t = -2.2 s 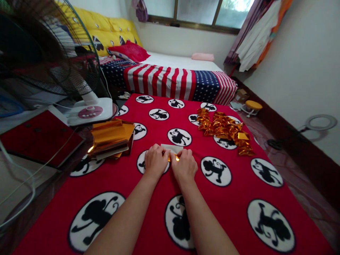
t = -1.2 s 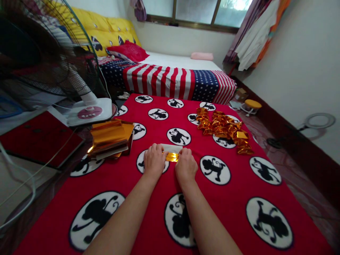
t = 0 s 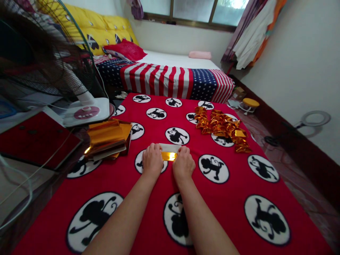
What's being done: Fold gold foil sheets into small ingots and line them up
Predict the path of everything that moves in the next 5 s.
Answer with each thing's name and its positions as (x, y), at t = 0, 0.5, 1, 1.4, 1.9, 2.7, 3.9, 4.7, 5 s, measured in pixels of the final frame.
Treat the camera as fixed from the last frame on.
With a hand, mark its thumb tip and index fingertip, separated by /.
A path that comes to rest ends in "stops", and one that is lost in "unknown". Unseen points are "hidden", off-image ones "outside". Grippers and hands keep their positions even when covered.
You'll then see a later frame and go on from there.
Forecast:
gold foil sheet with white backing: (169, 152) (170, 152) (169, 151) (170, 153) (170, 152) (176, 165) (172, 158) stops
left hand: (160, 150)/(160, 149) (164, 151)/(161, 150) (166, 152)/(161, 150) (157, 152)/(161, 151) (166, 155)/(163, 153) (174, 177)/(178, 175) (172, 173)/(176, 169) (174, 167)/(175, 168) (173, 165)/(174, 168)
right hand: (182, 153)/(180, 152) (176, 152)/(180, 151) (172, 153)/(179, 149) (186, 162)/(181, 151) (181, 147)/(183, 148) (192, 168)/(191, 168) (181, 170)/(176, 168) (182, 169)/(179, 169) (183, 167)/(180, 168)

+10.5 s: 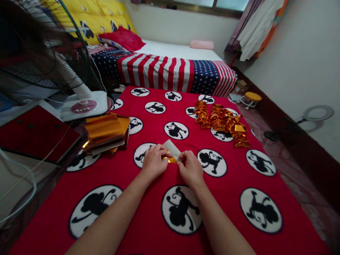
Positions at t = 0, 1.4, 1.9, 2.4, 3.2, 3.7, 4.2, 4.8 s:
gold foil sheet with white backing: (171, 152) (174, 152) (174, 150) (175, 163) (164, 162) (168, 163) stops
left hand: (168, 157)/(171, 158) (169, 158)/(166, 144) (165, 150)/(162, 142) (168, 157)/(169, 155) (165, 151)/(165, 151) (173, 154)/(173, 154) (170, 161)/(172, 162) (170, 166)/(172, 165)
right hand: (181, 162)/(181, 159) (176, 149)/(179, 152) (176, 152)/(179, 157) (179, 148)/(180, 151) (179, 165)/(177, 168) (176, 161)/(177, 161) (181, 164)/(176, 165) (180, 167)/(174, 167)

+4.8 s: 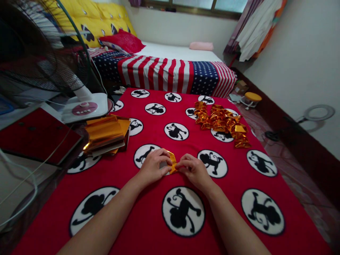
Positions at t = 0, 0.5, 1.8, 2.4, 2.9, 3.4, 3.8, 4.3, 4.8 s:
left hand: (171, 168)/(172, 166) (171, 168)/(173, 166) (169, 170)/(169, 170) (166, 172)/(169, 176) (168, 172)/(167, 175) (168, 170)/(167, 175) (167, 171)/(167, 170) (168, 171)/(170, 170) (167, 171)/(171, 169)

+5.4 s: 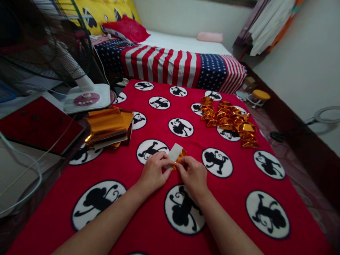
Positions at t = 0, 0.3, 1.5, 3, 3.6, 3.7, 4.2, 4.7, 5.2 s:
gold foil sheet with white backing: (176, 155) (176, 155) (178, 156) (177, 163) (174, 164) (174, 164) (174, 155) (173, 157) (177, 160)
left hand: (171, 167)/(176, 166) (175, 166)/(175, 166) (175, 164)/(174, 166) (177, 165)/(184, 157) (181, 158)/(184, 150) (178, 156)/(180, 150) (171, 146)/(170, 146) (170, 150)/(171, 146) (177, 167)/(182, 160)
right hand: (179, 164)/(179, 165) (179, 163)/(179, 165) (183, 165)/(187, 166) (185, 168)/(185, 172) (183, 171)/(183, 172) (183, 171)/(184, 171) (188, 166)/(183, 155) (184, 167)/(178, 161) (189, 169)/(180, 162)

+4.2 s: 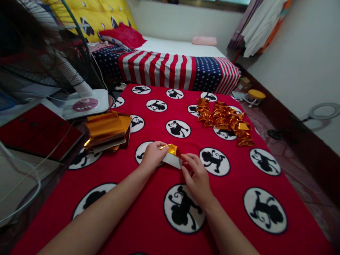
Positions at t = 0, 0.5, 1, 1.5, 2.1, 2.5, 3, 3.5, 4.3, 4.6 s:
left hand: (169, 147)/(168, 147) (168, 151)/(169, 147) (175, 167)/(180, 161) (176, 168)/(178, 161) (174, 167)/(177, 167) (171, 167)/(173, 168) (169, 164)/(170, 168) stops
right hand: (186, 166)/(180, 156) (182, 167)/(176, 162) (187, 169)/(178, 162) (184, 165)/(177, 163) (182, 165)/(178, 165) (178, 165)/(175, 168) (179, 166)/(176, 163) (179, 164)/(175, 164) stops

